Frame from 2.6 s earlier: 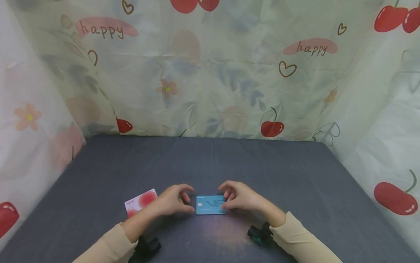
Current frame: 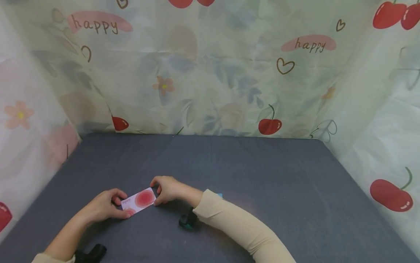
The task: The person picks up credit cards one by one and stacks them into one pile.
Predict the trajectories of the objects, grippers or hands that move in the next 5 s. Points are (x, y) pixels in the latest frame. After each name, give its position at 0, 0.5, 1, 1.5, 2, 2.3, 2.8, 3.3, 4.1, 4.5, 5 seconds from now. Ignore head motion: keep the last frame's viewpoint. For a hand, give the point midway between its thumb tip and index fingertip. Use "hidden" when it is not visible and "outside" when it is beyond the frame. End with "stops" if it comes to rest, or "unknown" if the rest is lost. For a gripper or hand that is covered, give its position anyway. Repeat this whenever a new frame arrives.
pink and white credit card: (138, 202) (138, 201) (141, 201) (148, 192) (160, 185) (166, 183) (173, 182) (181, 180) (192, 181) (197, 183) (202, 186)
left hand: (132, 203) (132, 204) (135, 201) (144, 192) (153, 181) (158, 179) (165, 180) (171, 178) (182, 179) (187, 181) (191, 184)
right hand: (156, 193) (155, 194) (157, 193) (164, 186) (175, 181) (180, 179) (187, 178) (195, 177) (205, 179) (210, 180) (214, 183)

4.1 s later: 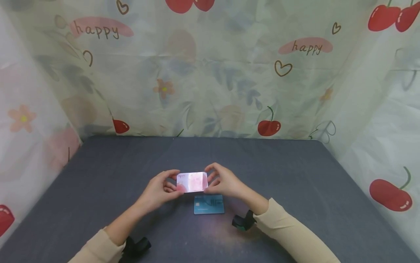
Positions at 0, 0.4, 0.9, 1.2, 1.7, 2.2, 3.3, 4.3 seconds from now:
pink and white credit card: (192, 182) (197, 184) (201, 187) (204, 189) (207, 193) (208, 197) (208, 203) (209, 204)
left hand: (182, 180) (187, 182) (191, 185) (194, 187) (195, 191) (196, 195) (197, 201) (197, 201)
right hand: (205, 180) (210, 181) (214, 185) (216, 186) (219, 191) (220, 194) (220, 199) (221, 201)

